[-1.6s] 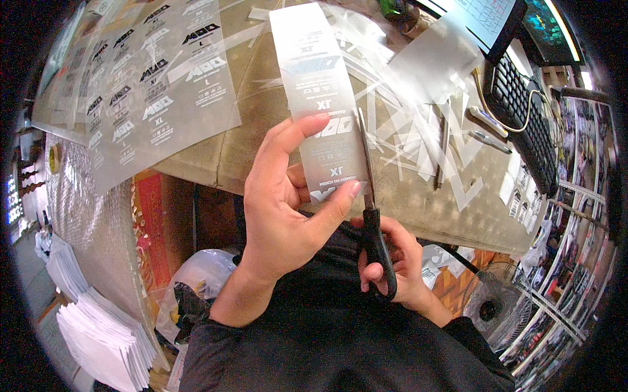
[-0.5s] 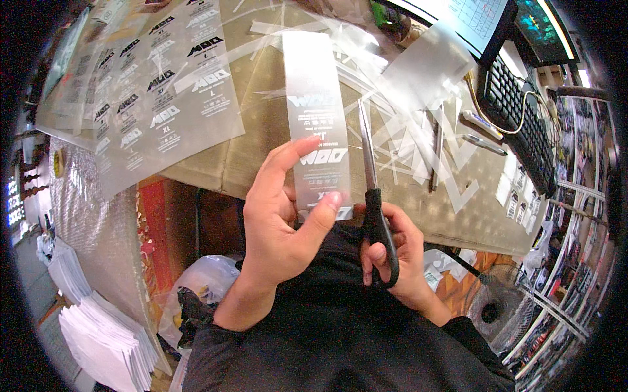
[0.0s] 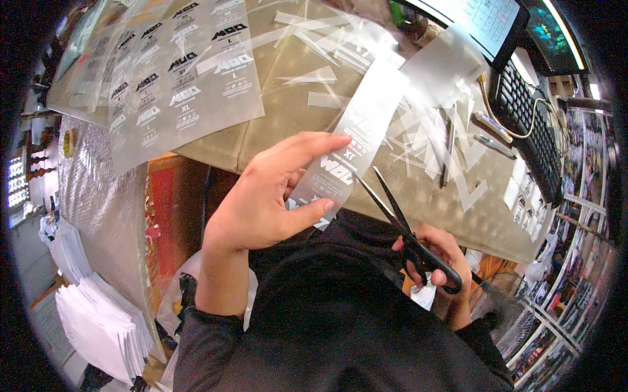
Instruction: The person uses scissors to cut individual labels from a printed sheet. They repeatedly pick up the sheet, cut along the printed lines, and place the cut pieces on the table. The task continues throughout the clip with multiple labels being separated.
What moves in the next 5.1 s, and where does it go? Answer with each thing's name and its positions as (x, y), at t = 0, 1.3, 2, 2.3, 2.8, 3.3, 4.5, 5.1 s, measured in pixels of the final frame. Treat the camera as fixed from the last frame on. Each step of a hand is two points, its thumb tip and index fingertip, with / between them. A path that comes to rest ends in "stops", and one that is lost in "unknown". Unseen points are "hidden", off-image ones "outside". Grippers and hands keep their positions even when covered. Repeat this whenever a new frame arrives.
black-handled scissors: (409, 238) (400, 240) (398, 240) (397, 240) (396, 238) (411, 231) (470, 187) (548, 204)
translucent XL label strip: (355, 142) (380, 164) (380, 164) (380, 164) (385, 148) (303, 88) (371, 106) (290, 96)
small translucent XL label: hidden hidden hidden hidden (333, 218) (284, 178) hidden (539, 218)
left hand: (325, 201)/(341, 139) (346, 227)/(373, 156) (350, 230)/(373, 157) (346, 227)/(371, 155) (348, 225)/(370, 153) (299, 167)/(271, 87) (347, 172)/(338, 130) (267, 150)/(250, 121)
right hand: (439, 281)/(399, 244) (425, 290)/(394, 246) (425, 290)/(396, 245) (417, 289)/(393, 243) (416, 286)/(394, 243) (419, 280)/(401, 230) (453, 203)/(485, 164) (537, 208)/(548, 207)

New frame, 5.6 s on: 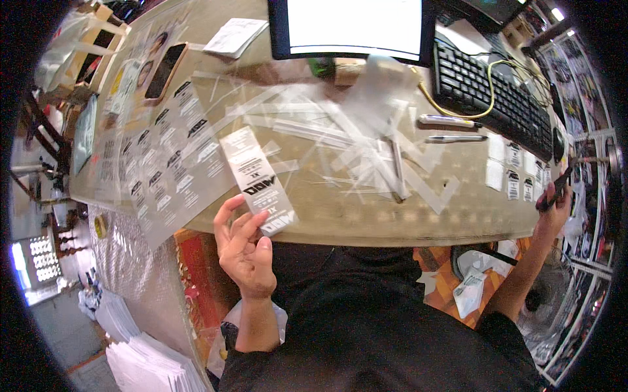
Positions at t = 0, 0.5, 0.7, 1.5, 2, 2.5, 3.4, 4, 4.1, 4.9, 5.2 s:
black-handled scissors: (563, 179) (412, 212) (370, 239) (352, 237) (355, 237) (355, 236) (381, 251) (362, 266) (367, 261) (367, 250) (365, 246)
translucent XL label strip: (257, 179) (272, 214) (238, 199) (262, 212) (260, 212) (259, 209) (269, 197) (287, 202) (305, 207) (313, 211) (311, 209)
left hand: (264, 236)/(266, 215) (282, 241)/(264, 225) (275, 215)/(253, 204) (319, 217)/(291, 194) (320, 215)/(292, 192) (320, 214)/(292, 191) (303, 200)/(271, 170) (304, 212)/(268, 181) (329, 222)/(297, 185) (338, 223)/(315, 188) (337, 219)/(313, 184)
right hand: (552, 183)/(559, 176) (407, 270)/(399, 212) (375, 294)/(359, 237) (361, 295)/(340, 233) (353, 297)/(343, 233) (346, 291)/(344, 234) (393, 295)/(370, 251) (367, 311)/(351, 261) (369, 312)/(355, 254) (357, 303)/(355, 242) (353, 300)/(354, 242)

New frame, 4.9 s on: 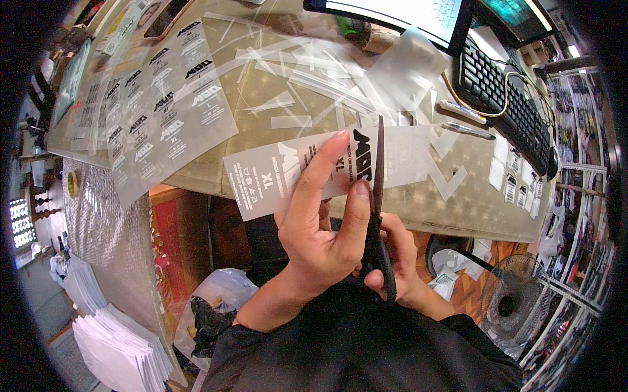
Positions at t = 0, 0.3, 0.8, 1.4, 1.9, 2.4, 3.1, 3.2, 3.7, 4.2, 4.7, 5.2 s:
black-handled scissors: (375, 223) (373, 220) (371, 214) (387, 207) (363, 236) (359, 216) (357, 208) (356, 207) (386, 192) (438, 179) (462, 187) (558, 214)
translucent XL label strip: (329, 167) (327, 164) (317, 158) (301, 148) (336, 147) (350, 157) (324, 153) (322, 152) (324, 165) (372, 185) (416, 196) (540, 210)
white-print XL label: hidden hidden (396, 146) (354, 140) stops
left hand: (356, 186)/(336, 141) (355, 180)/(335, 137) (356, 172)/(336, 126) (319, 162)/(304, 122) (323, 166)/(310, 126) (339, 176)/(329, 134) (339, 164)/(328, 127) (339, 163)/(327, 126) (334, 171)/(320, 139) (371, 193)/(353, 181) (403, 208)/(395, 198) (331, 158)/(328, 120)
right hand: (359, 282)/(360, 214) (353, 279)/(359, 215) (347, 268)/(357, 211) (379, 254)/(374, 210) (364, 286)/(350, 234) (357, 270)/(348, 214) (343, 259)/(348, 211) (341, 256)/(347, 210) (356, 236)/(370, 196) (393, 222)/(417, 177) (428, 211)/(456, 179) (543, 220)/(554, 213)

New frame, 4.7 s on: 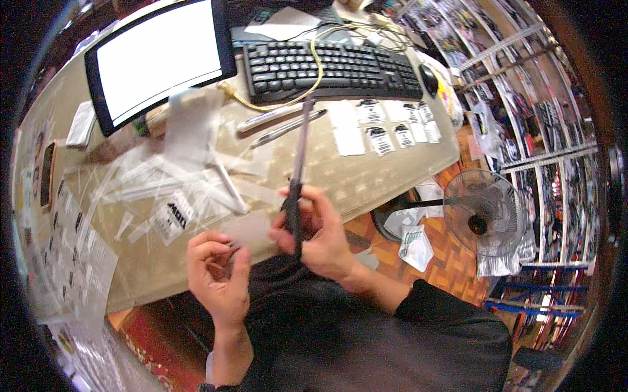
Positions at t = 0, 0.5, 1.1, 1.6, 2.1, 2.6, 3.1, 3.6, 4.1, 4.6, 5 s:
black-handled scissors: (295, 191) (462, 121) (418, 104) (386, 138) (231, 256) (220, 262) (220, 269) (218, 268) (218, 266) (222, 265) (227, 259)
translucent XL label strip: (247, 232) (440, 132) (419, 112) hidden hidden hidden hidden hidden hidden hidden hidden
black-print XL label: (172, 218) (172, 218) (177, 224) (147, 242) (164, 246) (162, 250) (166, 250) (161, 250) (161, 250) (161, 249) (165, 244)
left hand: (243, 249)/(226, 248) (181, 238)/(161, 213) (173, 240)/(164, 223) (160, 246)/(121, 230) (161, 248)/(146, 232) (154, 245)/(140, 235) (165, 245)/(154, 240) stops
right hand: (273, 235)/(286, 188) (449, 138)/(458, 124) (410, 115)/(419, 99) (383, 167)/(381, 140) (248, 298)/(234, 257) (235, 298)/(228, 265) (234, 306)/(226, 270) (231, 306)/(224, 270) (231, 306)/(223, 272) (234, 308)/(224, 271) (238, 302)/(229, 265)

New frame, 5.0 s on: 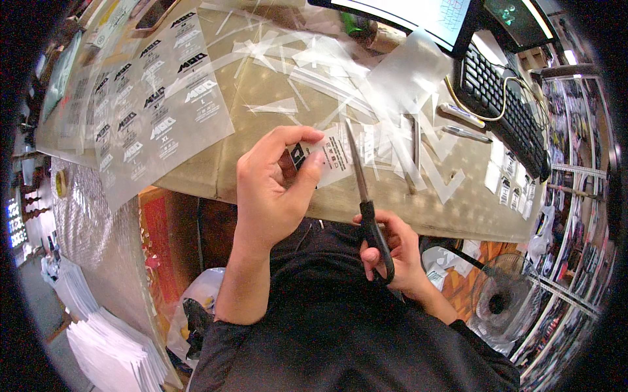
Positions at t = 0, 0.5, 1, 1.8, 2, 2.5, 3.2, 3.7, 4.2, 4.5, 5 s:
black-handled scissors: (367, 210) (437, 177) (527, 199) (541, 178) (551, 195) (476, 168) (443, 125) (473, 117) (421, 166) (402, 191) (382, 191)
black-print XL label: (322, 155) (393, 194) (512, 195) hidden hidden hidden hidden hidden hidden hidden hidden
white-print XL label: (368, 143) (368, 143) (368, 143) (368, 143) (368, 143) (370, 122) (395, 155) (410, 136) (357, 112) (346, 122) (342, 121)
left hand: (317, 159)/(314, 136) (365, 204)/(393, 162) (369, 170)/(383, 122) (341, 149)/(344, 115) (335, 157)/(336, 121) (354, 136)/(340, 88) (371, 145)/(381, 107) (398, 191)/(363, 144) (353, 124)/(329, 92) (352, 130)/(336, 106) (356, 134)/(332, 106)
right hand: (355, 257)/(358, 215) (412, 211)/(436, 165) (518, 198)/(531, 189) (532, 190)/(541, 188) (542, 194)/(550, 194) (448, 192)/(466, 166) (413, 155)/(433, 126) (434, 140)/(448, 120) (402, 210)/(407, 168) (403, 238)/(390, 193) (375, 242)/(370, 196)

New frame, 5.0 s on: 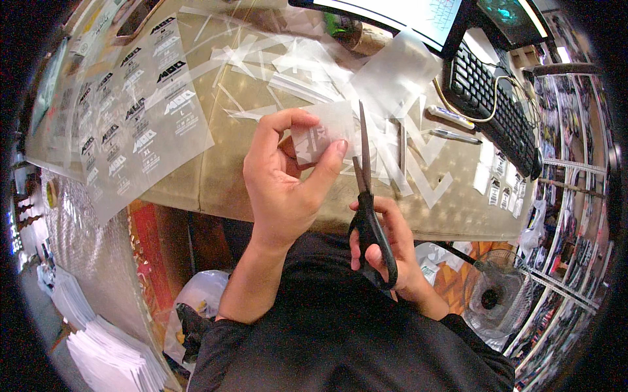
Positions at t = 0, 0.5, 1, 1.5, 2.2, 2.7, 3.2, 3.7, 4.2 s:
black-handled scissors: (366, 200) (363, 197) (364, 197) (365, 192) (411, 152) (533, 180) (522, 166) (536, 184) (462, 165)
white-print XL label: (323, 132) (323, 136) (324, 135) (324, 137) (385, 187) (519, 180) hidden hidden hidden
large translucent printed label sheet: (137, 116) (137, 116) (137, 116) (137, 116) (137, 116) (137, 116) (137, 116) (137, 116) (112, 138)
left hand: (338, 145)/(312, 116) (345, 149)/(318, 118) (342, 145)/(319, 118) (344, 145)/(319, 117) (352, 191)/(365, 134) (367, 192)/(372, 147) (365, 181)/(369, 149) (149, 160)/(126, 147) (107, 196)/(88, 177)
right hand: (359, 253)/(355, 204) (351, 246)/(354, 200) (347, 248)/(355, 200) (347, 239)/(356, 200) (389, 202)/(412, 152) (519, 183)/(530, 181) (514, 178)/(528, 172) (530, 182)/(539, 174) (439, 188)/(456, 161)

